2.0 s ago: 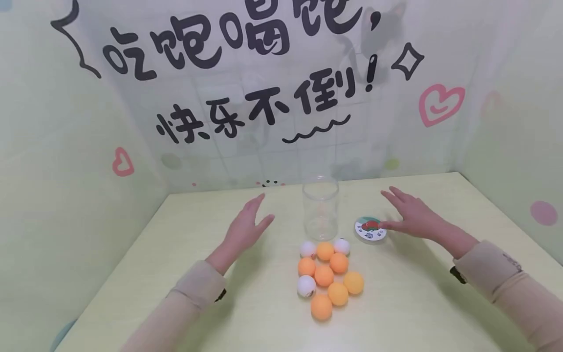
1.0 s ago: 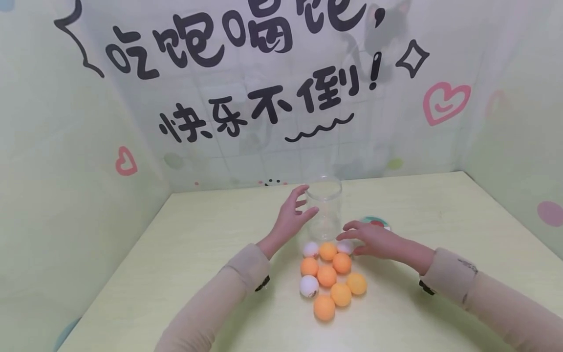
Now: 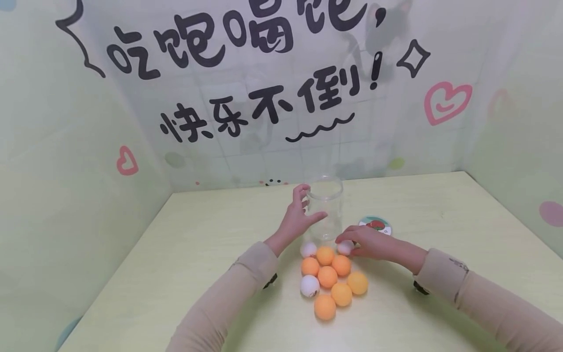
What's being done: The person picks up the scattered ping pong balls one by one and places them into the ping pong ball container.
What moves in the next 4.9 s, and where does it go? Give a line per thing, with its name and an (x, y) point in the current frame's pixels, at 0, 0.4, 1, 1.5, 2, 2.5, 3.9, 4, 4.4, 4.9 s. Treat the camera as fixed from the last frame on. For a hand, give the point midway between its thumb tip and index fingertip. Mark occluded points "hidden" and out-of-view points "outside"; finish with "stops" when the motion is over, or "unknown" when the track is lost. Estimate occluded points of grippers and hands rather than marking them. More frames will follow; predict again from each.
white ping pong ball: (345, 246) (349, 239) (359, 219) (361, 190) (341, 181) (329, 226) stops
right hand: (336, 248) (340, 240) (351, 221) (351, 194) (331, 182) (323, 189) (329, 258) (329, 261) stops

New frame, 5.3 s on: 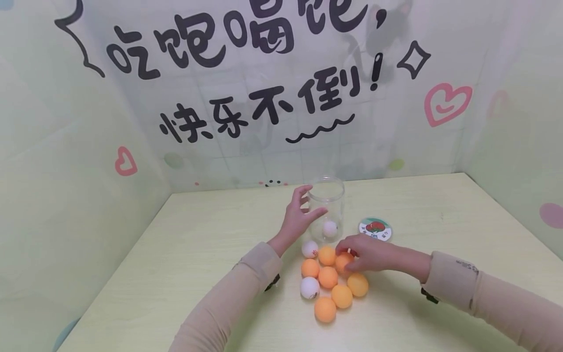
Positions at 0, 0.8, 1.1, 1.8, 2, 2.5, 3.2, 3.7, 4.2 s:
orange ping pong ball: (345, 263) (354, 233) (355, 215) (347, 190) (340, 184) (330, 182) (322, 219) stops
right hand: (334, 262) (343, 235) (344, 217) (336, 192) (328, 186) (319, 184) (320, 189) (332, 216) (341, 254)

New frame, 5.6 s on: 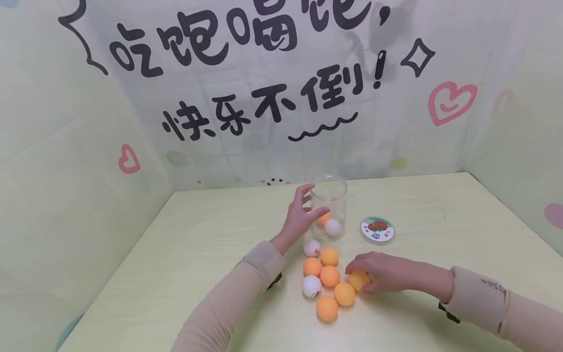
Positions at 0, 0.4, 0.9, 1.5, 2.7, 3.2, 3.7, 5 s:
yellow-orange ping pong ball: (359, 281) (360, 278) (360, 267) (356, 243) (340, 186) (332, 192) (335, 215) (335, 215)
right hand: (346, 282) (348, 279) (348, 271) (345, 248) (328, 190) (322, 185) (323, 194) (335, 281)

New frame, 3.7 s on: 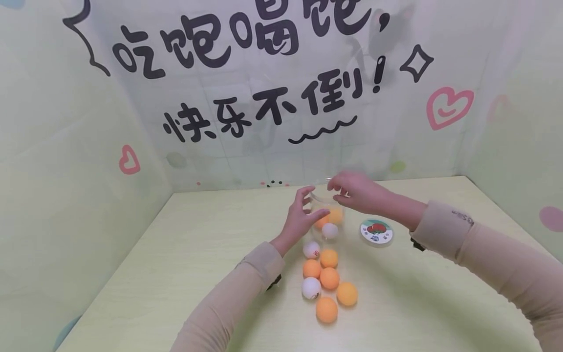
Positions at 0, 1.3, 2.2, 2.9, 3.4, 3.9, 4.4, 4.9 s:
yellow-orange ping pong ball: (347, 294) (347, 294) (350, 294) (354, 289) (355, 270) (355, 254) (352, 237) (351, 215)
right hand: (323, 196) (335, 282) (340, 296) (343, 291) (344, 271) (345, 255) (342, 240) (341, 219)

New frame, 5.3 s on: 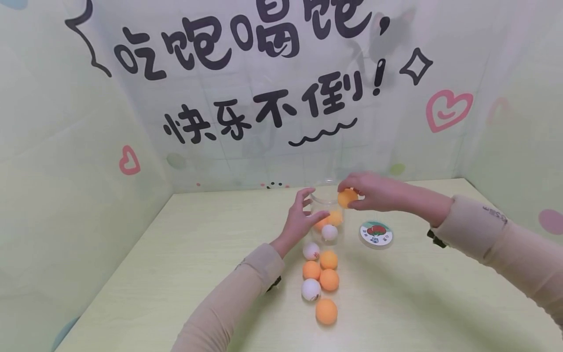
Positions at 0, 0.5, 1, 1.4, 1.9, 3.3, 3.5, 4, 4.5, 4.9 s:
yellow-orange ping pong ball: (347, 198) (343, 185) (337, 185) (321, 221) stops
left hand: (313, 200) (313, 200) (313, 200) (313, 199) (314, 199) (314, 199) (315, 198) (299, 212) (307, 247) (306, 249)
right hand: (337, 202) (332, 187) (326, 186) (326, 186) (329, 191) (327, 201) stops

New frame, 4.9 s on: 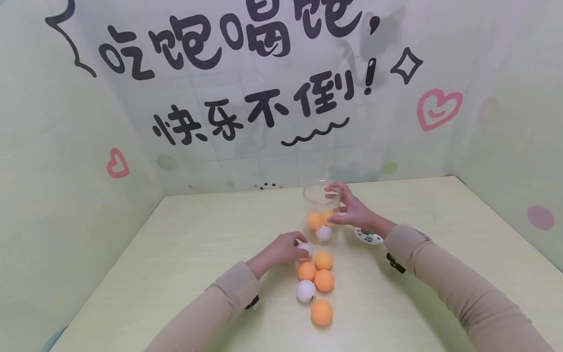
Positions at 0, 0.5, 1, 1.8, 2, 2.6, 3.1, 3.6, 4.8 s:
white ping pong ball: (304, 251) (298, 244) (286, 216) (298, 184) (303, 180) (318, 179) (322, 206) stops
left hand: (301, 249) (294, 241) (283, 215) (292, 180) (298, 177) (313, 178) (315, 181) (313, 185) (302, 269)

